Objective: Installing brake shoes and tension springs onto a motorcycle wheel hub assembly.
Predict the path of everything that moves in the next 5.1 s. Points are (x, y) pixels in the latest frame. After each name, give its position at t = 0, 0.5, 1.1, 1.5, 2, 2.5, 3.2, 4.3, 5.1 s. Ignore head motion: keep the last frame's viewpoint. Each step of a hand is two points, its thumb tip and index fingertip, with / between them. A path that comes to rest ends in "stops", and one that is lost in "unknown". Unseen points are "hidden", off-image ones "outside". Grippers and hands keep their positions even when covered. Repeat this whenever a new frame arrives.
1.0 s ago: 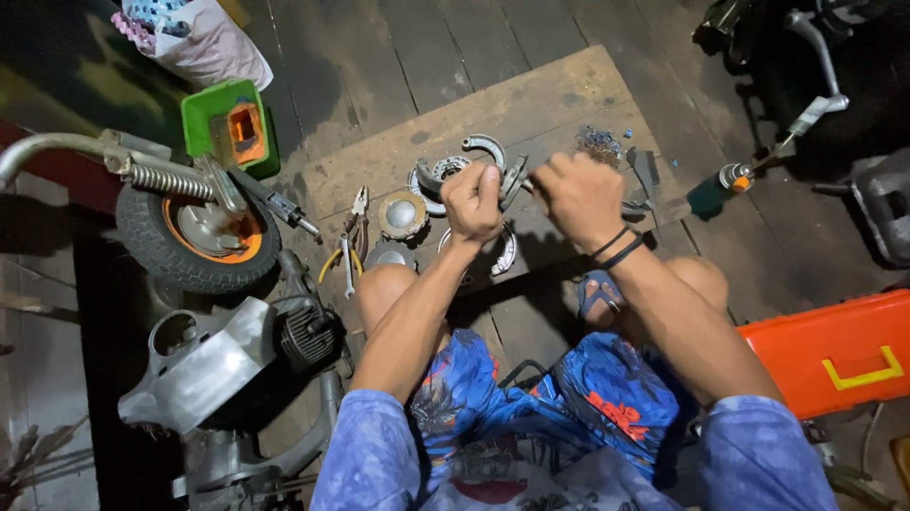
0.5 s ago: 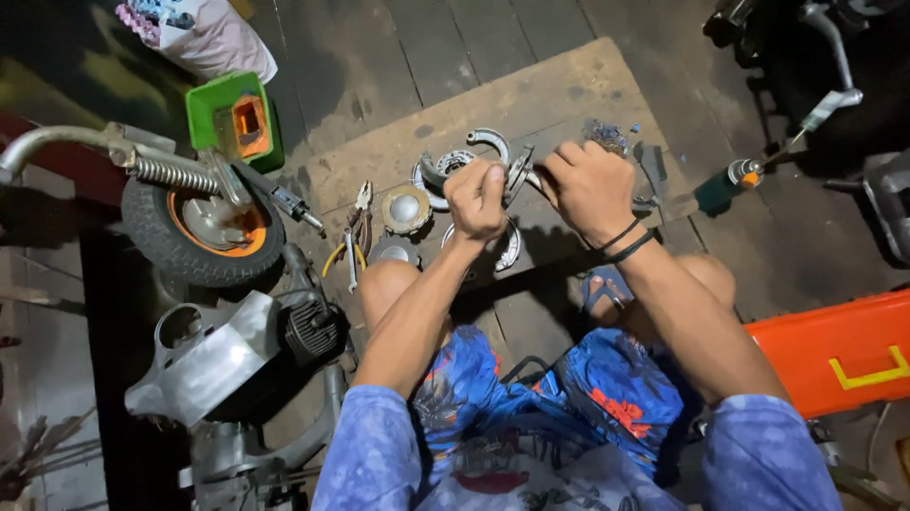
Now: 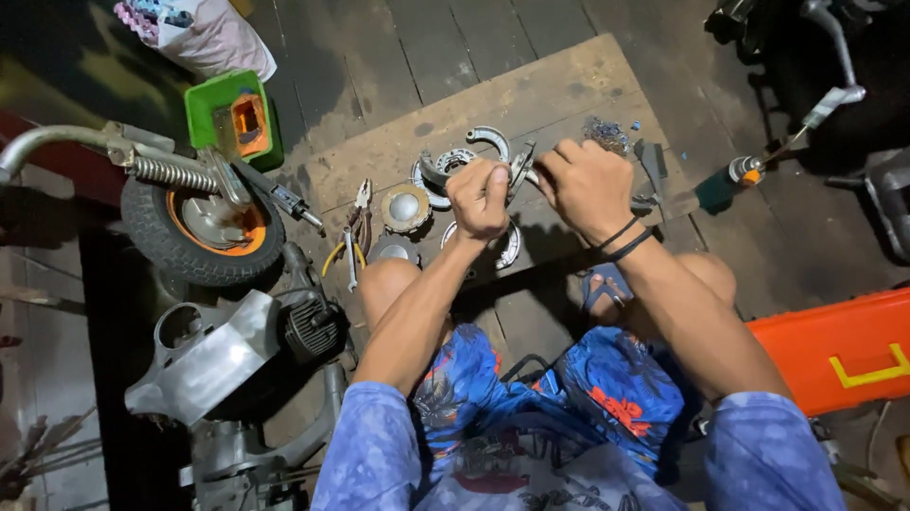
left hand: (498, 167)/(510, 182) (494, 168)/(508, 184) (490, 166)/(505, 179) (498, 169)/(509, 182) (498, 168)/(510, 183) (496, 169)/(511, 184) (490, 156)/(499, 187) (489, 157)/(500, 182) (521, 167)/(515, 193)
right hand: (538, 182)/(548, 179) (539, 192)/(549, 184) (531, 189)/(542, 191) (538, 176)/(549, 185) (539, 173)/(550, 180) (539, 175)/(552, 179) (551, 168)/(562, 174) (543, 164)/(553, 166) (548, 171)/(551, 180)

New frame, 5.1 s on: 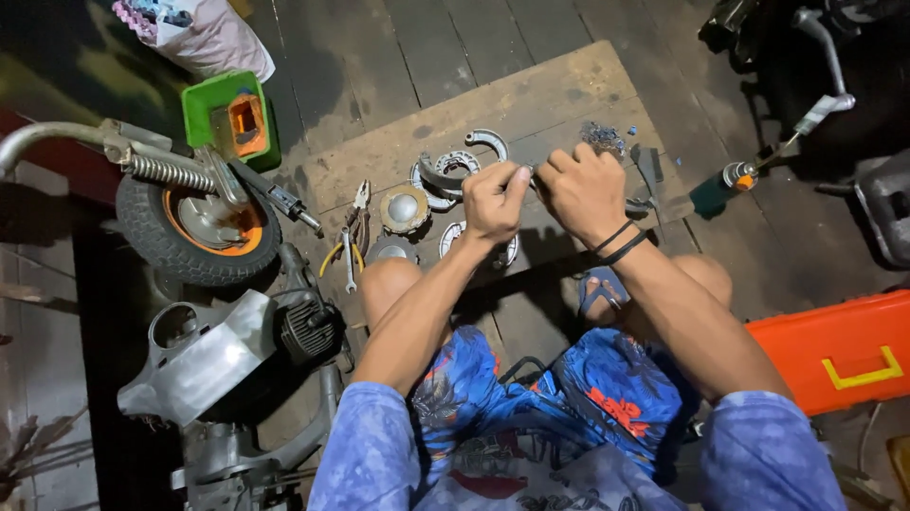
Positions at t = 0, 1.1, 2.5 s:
curved metal brake shoe with worn lining: (523, 179) (511, 196) (513, 180)
left hand: (522, 166)/(515, 192) (473, 151)/(499, 171) (485, 166)/(498, 177)
right hand: (547, 171)/(551, 180) (545, 167)/(546, 164) (548, 170)/(543, 157)

